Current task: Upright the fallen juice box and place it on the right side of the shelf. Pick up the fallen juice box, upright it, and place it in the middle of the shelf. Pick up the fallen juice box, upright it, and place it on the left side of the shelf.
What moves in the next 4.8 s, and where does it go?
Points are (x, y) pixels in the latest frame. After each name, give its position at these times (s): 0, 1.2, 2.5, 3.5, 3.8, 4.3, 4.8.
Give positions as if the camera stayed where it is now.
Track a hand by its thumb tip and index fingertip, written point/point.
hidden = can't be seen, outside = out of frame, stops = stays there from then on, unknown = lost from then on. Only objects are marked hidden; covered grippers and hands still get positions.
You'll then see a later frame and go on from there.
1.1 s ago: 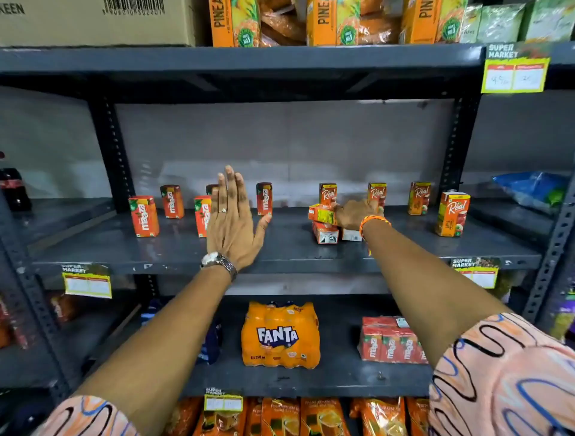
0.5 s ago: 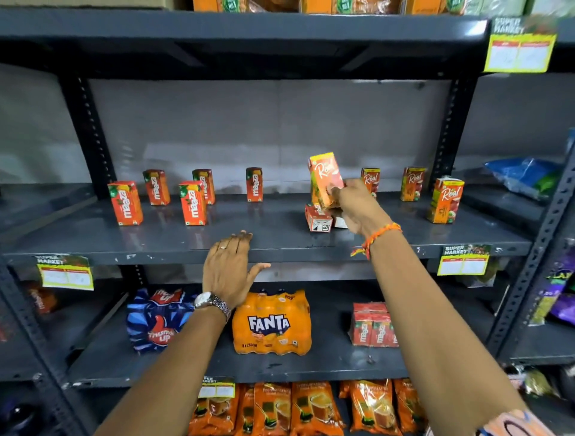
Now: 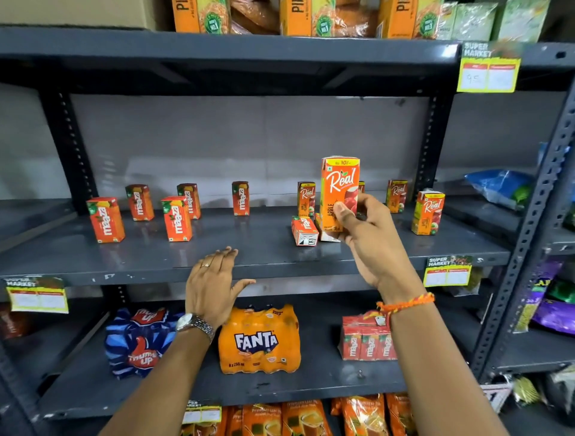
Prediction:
orange Real juice box: (340, 192) (378, 213) stops
orange Real juice box: (328, 233) (320, 222) (336, 201) (330, 212) stops
red-orange Maaza juice box: (305, 231) (305, 231) (305, 231) (292, 229) (288, 223) (302, 181) (261, 210)
left hand: (253, 278)/(231, 256) (251, 280)/(230, 255) (250, 281)/(230, 256) (251, 277)/(230, 253) (251, 277)/(230, 253) (251, 278)/(230, 253) (210, 281)/(196, 257)
right hand: (337, 204)/(338, 198) (321, 231)/(331, 233) (329, 223)/(337, 215) (289, 229)/(304, 233) (301, 223)/(302, 227) (301, 210)/(312, 197) (253, 231)/(260, 226)

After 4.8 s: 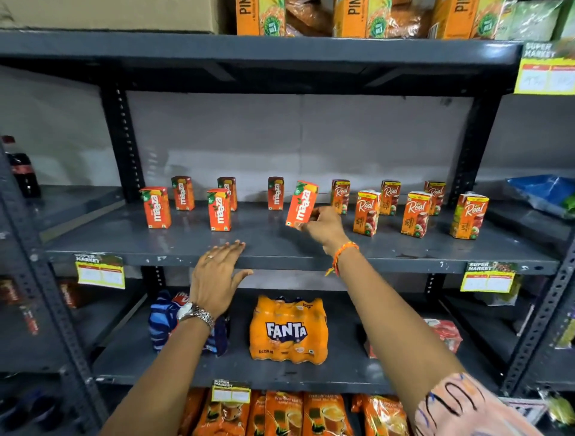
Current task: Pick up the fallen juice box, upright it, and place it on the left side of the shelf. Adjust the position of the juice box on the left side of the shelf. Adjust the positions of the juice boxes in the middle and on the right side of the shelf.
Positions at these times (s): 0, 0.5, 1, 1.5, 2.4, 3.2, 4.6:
orange Real juice box: (367, 213) (367, 213) (367, 213) (367, 213) (367, 213) (352, 213) (364, 211)
red-orange Maaza juice box: (302, 205) (274, 210) (270, 211) (275, 209) stops
left hand: (253, 269)/(239, 245) (249, 245)/(242, 243) (220, 228)/(217, 215) (218, 226)/(213, 215) (338, 228)/(329, 213) (354, 227)/(347, 218) (368, 269)/(343, 247)
right hand: (293, 225)/(300, 220) (271, 228)/(282, 221) (271, 229)/(278, 217) (274, 225)/(284, 216) (415, 227)/(446, 218) (417, 228)/(414, 219) (454, 231)/(480, 221)

